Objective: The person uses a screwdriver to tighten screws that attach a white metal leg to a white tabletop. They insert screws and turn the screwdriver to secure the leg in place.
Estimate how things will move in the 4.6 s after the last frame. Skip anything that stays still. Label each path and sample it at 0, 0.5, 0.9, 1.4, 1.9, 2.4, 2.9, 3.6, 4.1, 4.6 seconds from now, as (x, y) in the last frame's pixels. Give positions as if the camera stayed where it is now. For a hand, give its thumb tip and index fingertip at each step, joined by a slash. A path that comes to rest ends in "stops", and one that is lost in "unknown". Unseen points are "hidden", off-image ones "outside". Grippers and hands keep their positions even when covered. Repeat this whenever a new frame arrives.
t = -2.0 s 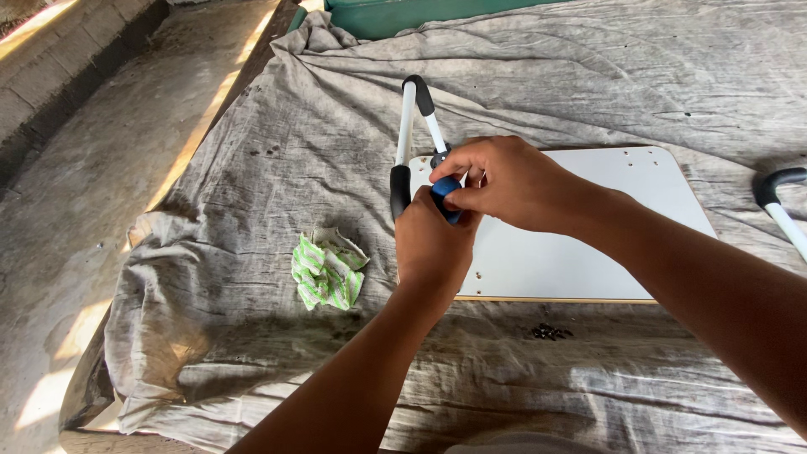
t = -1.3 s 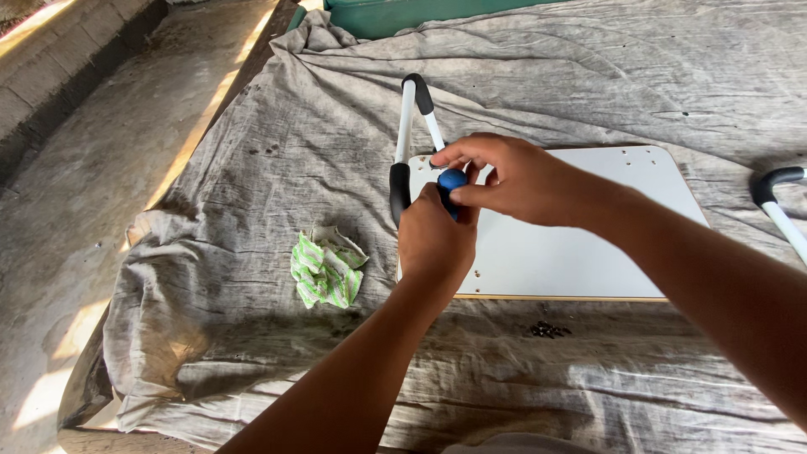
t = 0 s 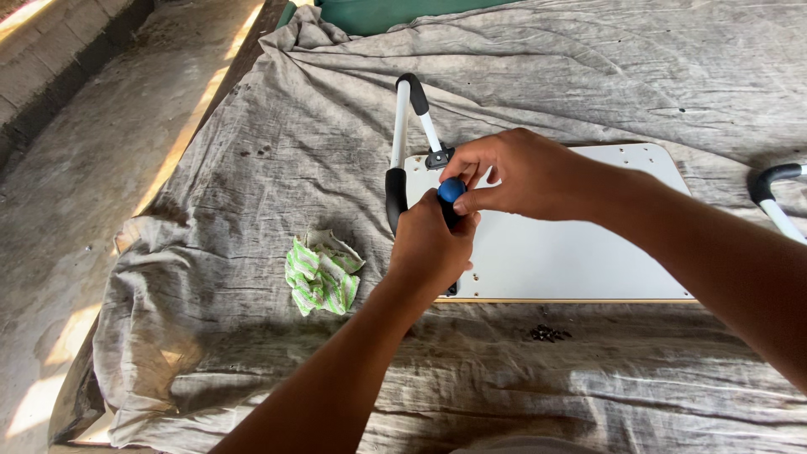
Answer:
left hand: (477, 215)/(458, 224) (477, 206)/(460, 210) (474, 210)/(460, 211) (464, 200)/(447, 209) (484, 210)/(451, 213) (479, 199)/(455, 211) (473, 202)/(452, 208) (482, 205)/(457, 219) (488, 212)/(456, 229) (487, 210)/(451, 218)
right hand: (457, 212)/(447, 187) (445, 210)/(453, 186) (453, 210)/(450, 185) (447, 209)/(422, 176) (445, 202)/(446, 180) (451, 203)/(445, 179) (452, 211)/(430, 174) (454, 196)/(447, 179) (464, 206)/(443, 185) (451, 208)/(450, 190)

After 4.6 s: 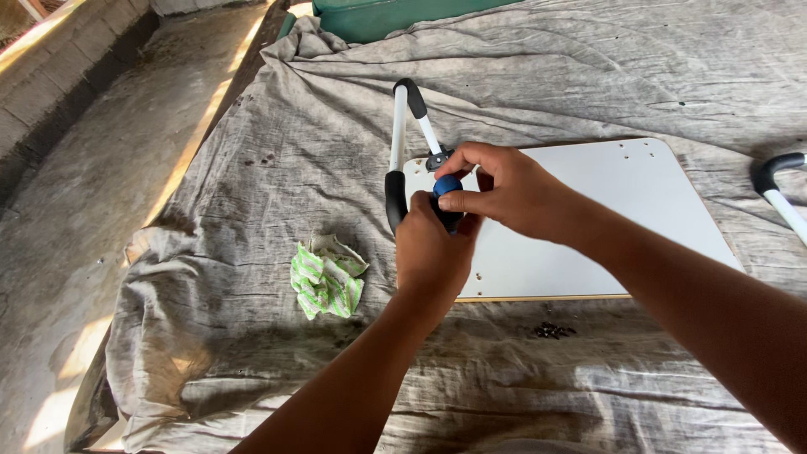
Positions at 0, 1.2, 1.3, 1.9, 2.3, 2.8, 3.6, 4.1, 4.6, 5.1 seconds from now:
blue and black screwdriver: (448, 197) (454, 198) (453, 197) (457, 194) (455, 194) (460, 190) (462, 183) (455, 186) (463, 186) (450, 201)
left hand: (481, 206)/(446, 215) (487, 209)/(458, 220) (482, 212)/(456, 226) (485, 215)/(460, 220) (485, 207)/(452, 218) (481, 208)/(456, 206) (485, 203)/(456, 201) (487, 201)/(455, 196) (493, 197)/(451, 185) (483, 213)/(451, 213)
right hand: (445, 205)/(445, 187) (454, 205)/(440, 186) (458, 204)/(447, 186) (456, 202)/(437, 171) (457, 201)/(449, 186) (451, 196)/(455, 177) (457, 192)/(468, 172) (453, 188)/(441, 169) (455, 189)/(488, 181) (451, 212)/(447, 190)

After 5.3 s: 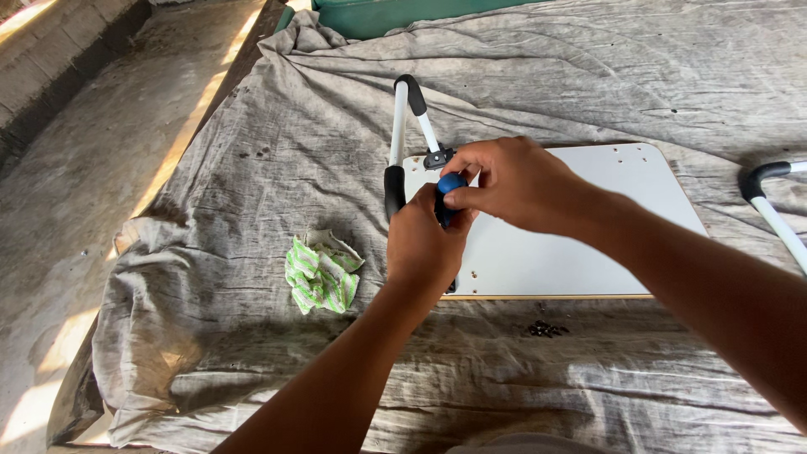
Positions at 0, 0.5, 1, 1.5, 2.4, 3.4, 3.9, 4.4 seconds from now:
left hand: (478, 204)/(448, 209) (480, 198)/(448, 203) (484, 199)/(436, 183) (484, 200)/(452, 201) (478, 199)/(453, 202) (486, 204)/(463, 197) (478, 200)/(447, 195) (485, 208)/(463, 199)
right hand: (446, 204)/(449, 184) (453, 200)/(437, 172) (449, 196)/(453, 182) (458, 198)/(457, 181) (449, 197)/(456, 183) (459, 203)/(437, 177) (443, 193)/(447, 178) (463, 188)/(456, 178)

